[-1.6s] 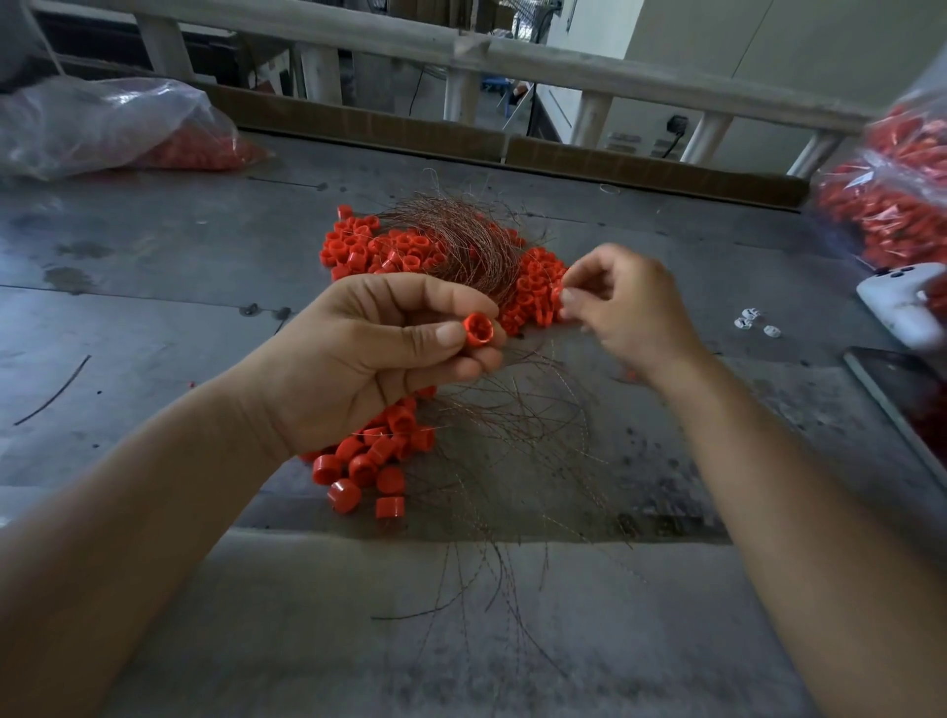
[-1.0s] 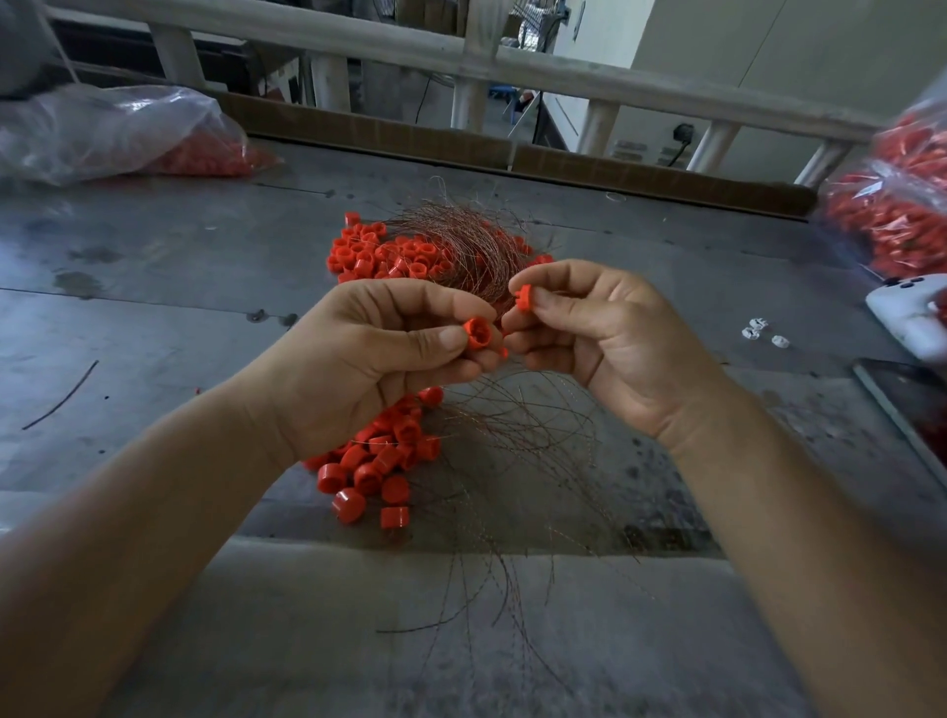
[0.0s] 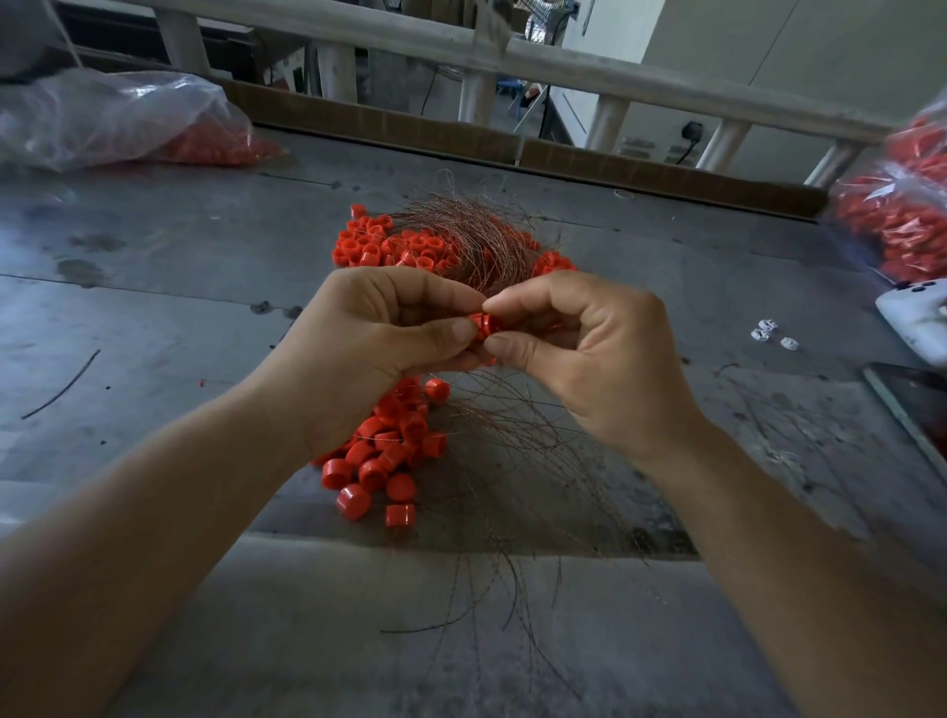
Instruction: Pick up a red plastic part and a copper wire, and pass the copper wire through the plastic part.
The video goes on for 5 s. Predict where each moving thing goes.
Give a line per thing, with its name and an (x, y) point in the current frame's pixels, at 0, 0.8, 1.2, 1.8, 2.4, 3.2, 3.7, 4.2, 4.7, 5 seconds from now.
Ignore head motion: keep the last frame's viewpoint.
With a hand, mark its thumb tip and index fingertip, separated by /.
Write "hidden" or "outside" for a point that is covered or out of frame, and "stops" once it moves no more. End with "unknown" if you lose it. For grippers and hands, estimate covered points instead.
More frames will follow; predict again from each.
red plastic cap: (479, 326) (479, 335) (485, 336) (494, 355) (489, 361) hidden hidden (386, 402) (378, 382) (378, 382)
thin copper wire: hidden hidden hidden hidden (508, 412) (481, 326) (482, 308) (472, 390) hidden hidden
left hand: (470, 342)/(498, 321) (473, 347)/(503, 331) (472, 351)/(513, 323) (481, 359)/(506, 285) (528, 397)/(527, 261) (454, 307)/(470, 245) (419, 327)/(450, 282) (424, 380)/(440, 357) (348, 291)/(350, 234) (358, 298)/(379, 279)
right hand: (477, 339)/(477, 293) (473, 346)/(472, 305) (475, 344)/(483, 310) (464, 363)/(452, 338) (472, 366)/(463, 360) (476, 328)/(477, 325) (507, 299)/(518, 316) (475, 384)/(498, 393) (535, 272)/(533, 279) (570, 253)/(570, 257)

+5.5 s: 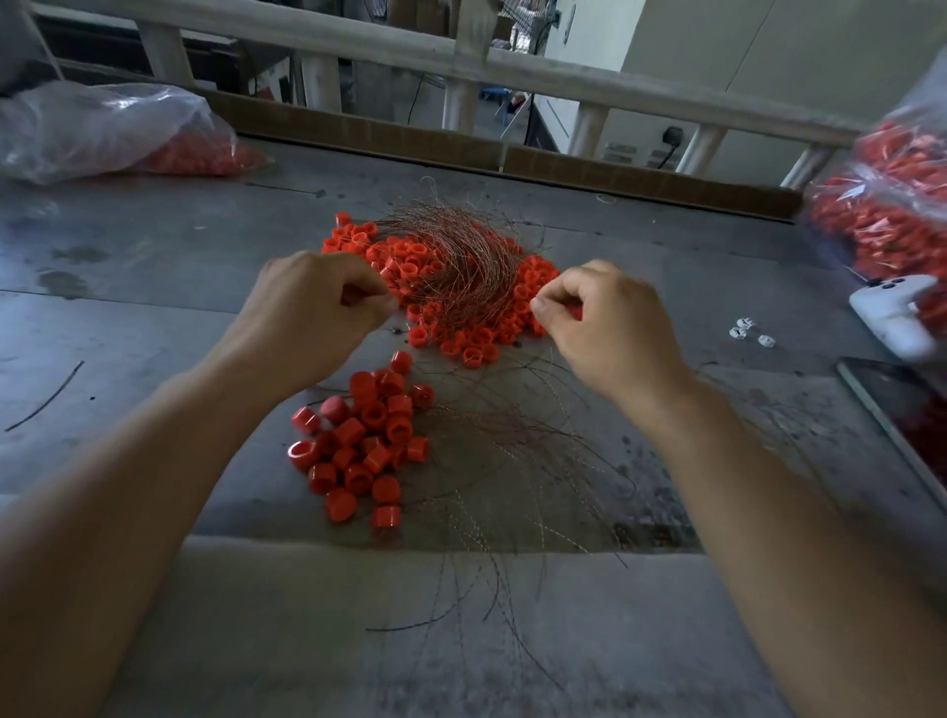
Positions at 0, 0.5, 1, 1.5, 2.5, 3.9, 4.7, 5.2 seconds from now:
thin copper wire: hidden hidden hidden (509, 286) (476, 300) (494, 292) (488, 311) (489, 313)
left hand: (390, 289)/(391, 288) (421, 308)/(424, 309) (430, 321)/(436, 320) (439, 327)/(445, 320) (449, 304)/(481, 295) (442, 317)/(472, 294) (456, 351)/(495, 294) (439, 339)/(491, 293)
right hand: (530, 290)/(534, 303) (468, 320)/(479, 282) (475, 327)/(485, 286) (523, 277)/(521, 278) (487, 301)/(478, 289) (504, 285)/(508, 290) (484, 315)/(488, 318) (486, 315)/(489, 319)

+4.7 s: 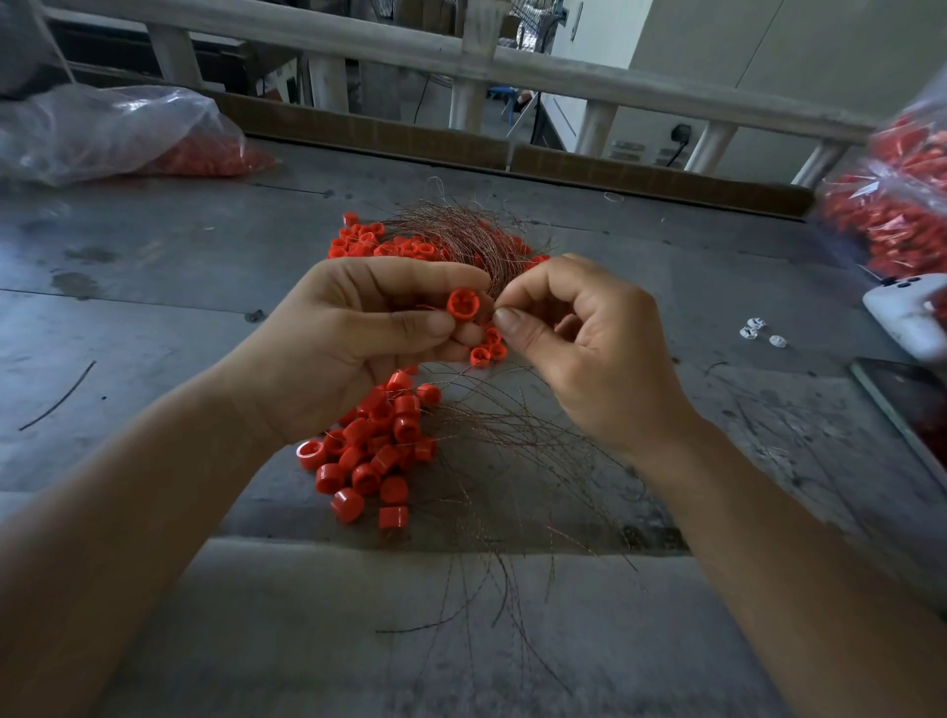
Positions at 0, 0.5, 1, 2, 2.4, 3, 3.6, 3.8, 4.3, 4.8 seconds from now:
red plastic cap: (463, 303) (464, 303) (462, 294) (464, 306) (466, 311) (473, 322) (465, 319) (467, 320) (470, 329) (473, 347)
small red plastic insert: hidden hidden hidden (554, 321) (573, 298) (514, 304) (479, 317) (477, 318) (477, 329) (479, 347)
left hand: (458, 347)/(496, 291) (440, 335)/(492, 290) (447, 324)/(487, 284) (446, 331)/(485, 303) (450, 335)/(488, 307) (456, 344)/(497, 318) (461, 340)/(478, 312) (464, 342)/(477, 311) (467, 350)/(495, 331) (474, 374)/(492, 352)
right hand: (486, 312)/(489, 315) (488, 312)/(491, 315) (493, 314)/(500, 297) (553, 325)/(542, 306) (564, 286)/(574, 292) (520, 305)/(502, 295) (466, 332)/(470, 268) (466, 327)/(473, 267) (465, 337)/(473, 281) (460, 360)/(462, 311)

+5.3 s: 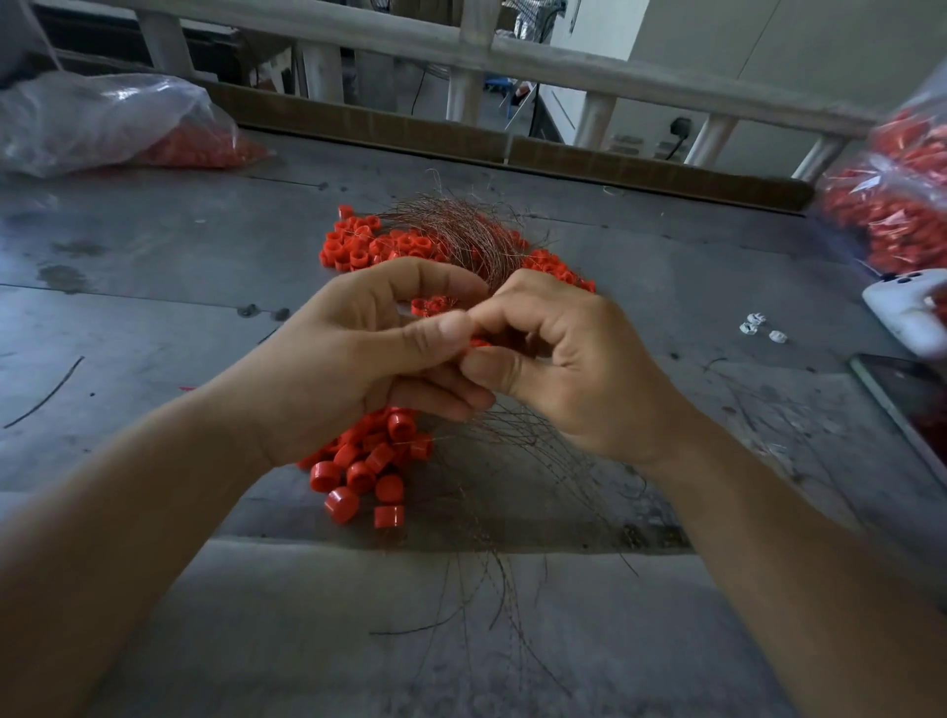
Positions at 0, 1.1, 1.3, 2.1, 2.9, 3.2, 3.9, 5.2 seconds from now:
red plastic cap: (478, 345) (415, 295) (398, 271) (355, 396) (355, 396) (355, 396) hidden hidden
thin copper wire: hidden (467, 307) (468, 308) (460, 376) hidden hidden hidden hidden
red plastic cap: hidden hidden hidden hidden hidden (315, 225) (422, 310) (476, 320)
left hand: (475, 349)/(498, 300) (411, 279)/(463, 214) (429, 307)/(432, 268) (369, 306)/(382, 307) (331, 255)/(336, 251) (322, 231)/(326, 215) (434, 325)/(435, 307) (488, 339)/(512, 311)
right hand: (451, 355)/(441, 343) (475, 322)/(442, 311) (483, 316)/(493, 325) (469, 362)/(490, 366) (527, 304)/(545, 325) (523, 309)/(544, 330) (462, 332)/(474, 294) (479, 300)/(465, 263)

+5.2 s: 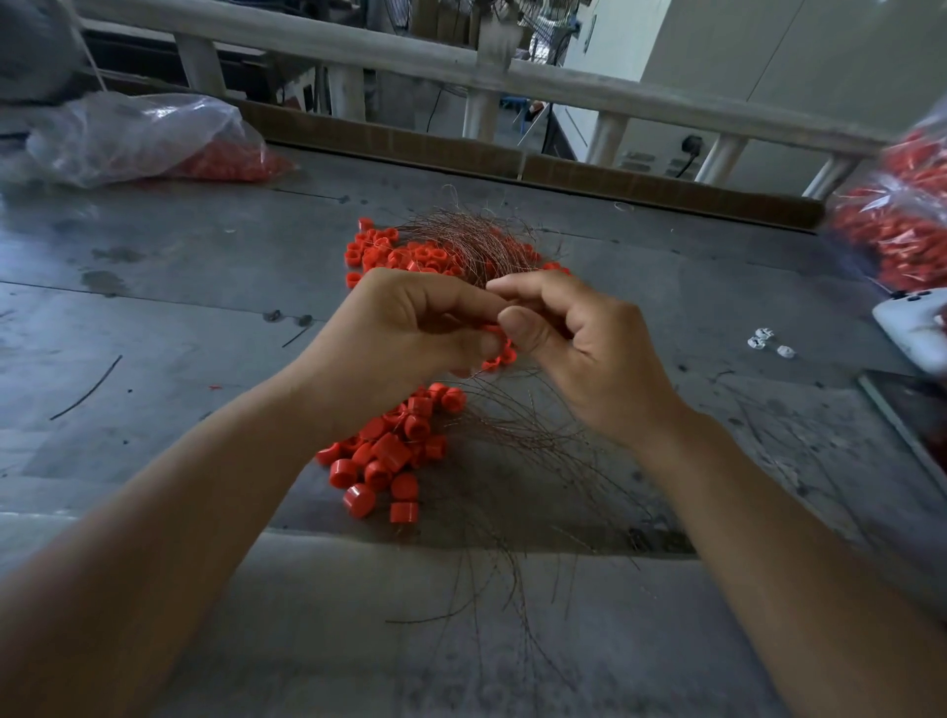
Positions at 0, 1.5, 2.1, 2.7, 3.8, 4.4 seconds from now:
red plastic cap: (490, 329) (500, 303) (494, 305) (497, 318) (478, 308) (475, 316)
thin copper wire: hidden (521, 309) (518, 310) (518, 328) hidden hidden
small red plastic insert: hidden hidden hidden hidden (575, 314) (531, 306)
left hand: (501, 346)/(524, 321) (481, 336)/(515, 278) (467, 331)/(510, 280) (481, 344)/(512, 313) (472, 329)/(496, 303) (466, 337)/(495, 312)
right hand: (493, 310)/(480, 275) (516, 308)/(520, 323) (514, 313)/(516, 324) (487, 346)/(481, 338) (569, 309)/(570, 304) (530, 301)/(514, 290)

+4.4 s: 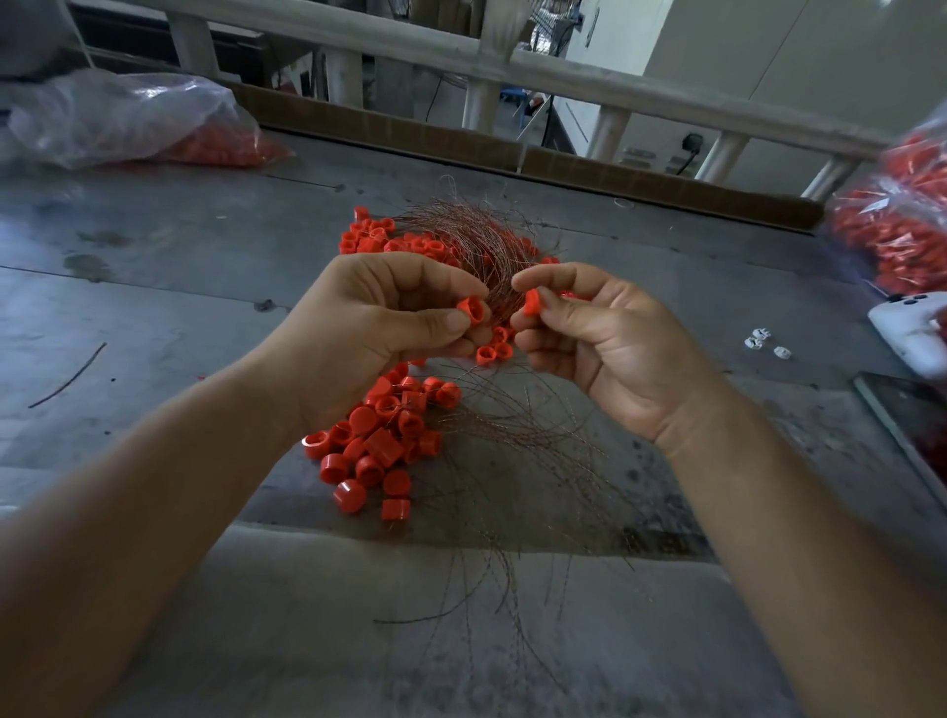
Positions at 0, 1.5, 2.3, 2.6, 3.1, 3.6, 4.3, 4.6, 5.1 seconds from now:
red plastic cap: (473, 311) (473, 312) (476, 313) (484, 309) (487, 322) (499, 325) (496, 322) (494, 317) (441, 283)
thin copper wire: hidden hidden hidden hidden hidden hidden (513, 379) (515, 378) (491, 315)
small red plastic insert: (531, 302) (482, 312) (483, 313) (491, 307) (494, 320) hidden hidden hidden hidden
left hand: (463, 332)/(494, 307) (480, 329)/(498, 301) (480, 333)/(497, 305) (474, 328)/(508, 315) (474, 337)/(498, 295) (510, 339)/(515, 272) (513, 361)/(520, 227) (493, 344)/(515, 234) (431, 298)/(475, 226)
right hand: (529, 296)/(513, 285) (485, 316)/(485, 276) (484, 317)/(484, 285) (483, 310)/(491, 262) (472, 329)/(485, 301) (468, 324)/(472, 323) (471, 327)/(472, 306) (470, 329)/(477, 283) (478, 325)/(491, 268)

